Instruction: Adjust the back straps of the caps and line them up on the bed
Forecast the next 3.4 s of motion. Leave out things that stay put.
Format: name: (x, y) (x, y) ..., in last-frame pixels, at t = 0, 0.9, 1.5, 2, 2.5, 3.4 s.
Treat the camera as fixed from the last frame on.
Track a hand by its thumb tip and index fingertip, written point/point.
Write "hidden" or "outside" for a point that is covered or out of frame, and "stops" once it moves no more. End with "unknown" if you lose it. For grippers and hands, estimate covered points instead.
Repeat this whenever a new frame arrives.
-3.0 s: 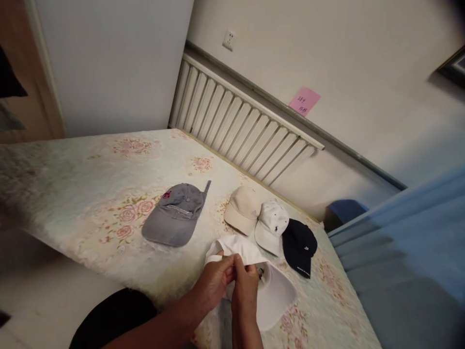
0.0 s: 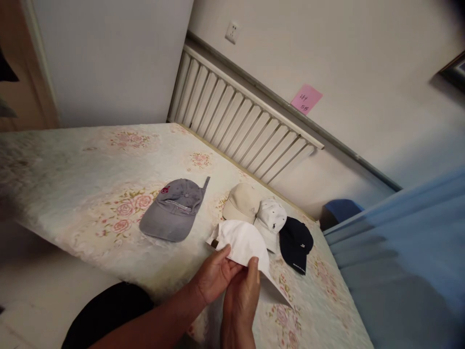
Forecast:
white baseball cap with black CK logo: (246, 248) (244, 250) (244, 252) (243, 256) (242, 259) (240, 260)
left hand: (231, 244)/(240, 242) (235, 250)/(247, 249) (237, 249)/(243, 248) (242, 259)/(250, 252) (235, 250)/(242, 242) (236, 258)/(244, 249)
right hand: (255, 257)/(247, 246) (257, 265)/(251, 253) (255, 272)/(248, 260) (250, 273)/(243, 258) (241, 308)/(239, 296) (263, 304)/(258, 300)

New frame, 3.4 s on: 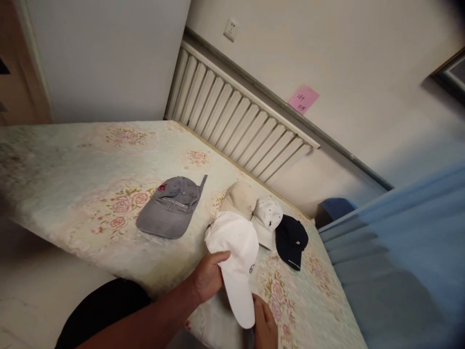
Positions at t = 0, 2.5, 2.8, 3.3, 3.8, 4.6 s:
white baseball cap with black CK logo: (236, 256) (240, 281) (254, 263) (251, 256) (262, 253) (255, 253)
left hand: (233, 254)/(240, 245) (225, 242)/(250, 261) (242, 262)/(254, 258) unknown

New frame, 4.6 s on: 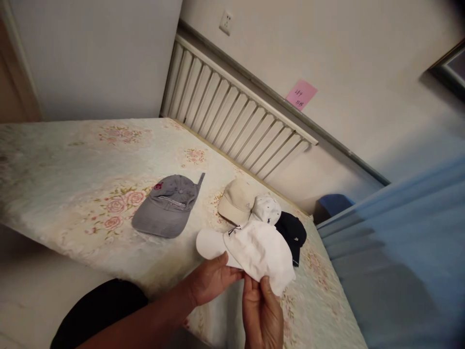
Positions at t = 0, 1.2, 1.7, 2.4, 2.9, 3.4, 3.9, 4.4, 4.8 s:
white baseball cap with black CK logo: (253, 251) (239, 247) (238, 247) (233, 248) (234, 250) (234, 251) (234, 253) (235, 255) (235, 261)
left hand: (228, 251)/(244, 246) (230, 249)/(241, 242) (232, 252)/(244, 247) (233, 253)/(245, 248) (231, 254)/(244, 247) (230, 254)/(242, 244) (230, 257)/(244, 248) (231, 260)/(247, 251) (239, 272)/(256, 267)
right hand: (268, 270)/(276, 256) (256, 273)/(259, 259) (256, 269)/(253, 253) (249, 274)/(248, 258) (232, 285)/(245, 273) (238, 279)/(254, 267) (237, 281)/(247, 268) (240, 283)/(246, 272) (232, 285)/(244, 271)

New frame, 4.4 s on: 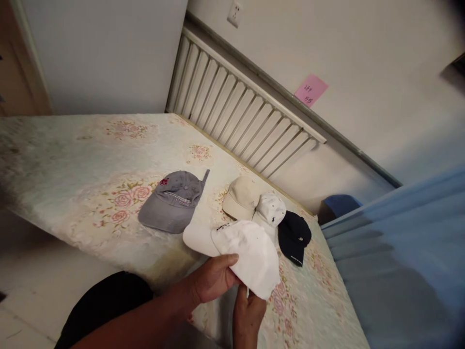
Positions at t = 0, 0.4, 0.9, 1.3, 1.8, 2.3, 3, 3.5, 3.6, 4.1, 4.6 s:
left hand: (237, 258)/(253, 249) (245, 269)/(262, 265) (250, 277)/(267, 273) (251, 278)/(263, 269) (239, 257)/(252, 247) (240, 259)/(253, 252) (243, 264)/(255, 256) (241, 259)/(251, 249) (240, 257)/(251, 247) (237, 251)/(248, 242) (243, 262)/(252, 248)
right hand: (245, 280)/(250, 270) (236, 282)/(248, 268) (235, 277)/(243, 261) (237, 278)/(242, 260) (236, 279)/(250, 265) (237, 278)/(249, 264) (236, 277)/(246, 264) (236, 277)/(246, 264) (236, 277)/(245, 264) (237, 277)/(243, 265) (236, 276)/(249, 263)

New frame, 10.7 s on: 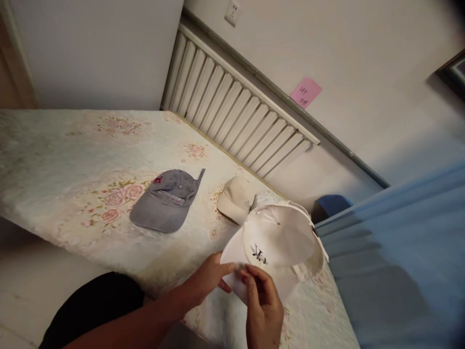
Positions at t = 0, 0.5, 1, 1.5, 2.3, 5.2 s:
white baseball cap with black CK logo: (276, 250) (270, 249) (270, 248) (273, 253) (283, 265) (288, 270)
left hand: (239, 265)/(243, 259) (235, 264)/(239, 257) (235, 266)/(239, 258) (236, 268)/(242, 257) (235, 271)/(240, 268) (235, 267)/(239, 270)
right hand: (250, 277)/(248, 270) (240, 279)/(238, 272) (243, 276)/(242, 271) (261, 256)/(262, 252) (271, 248)/(273, 246) (292, 252)/(292, 246)

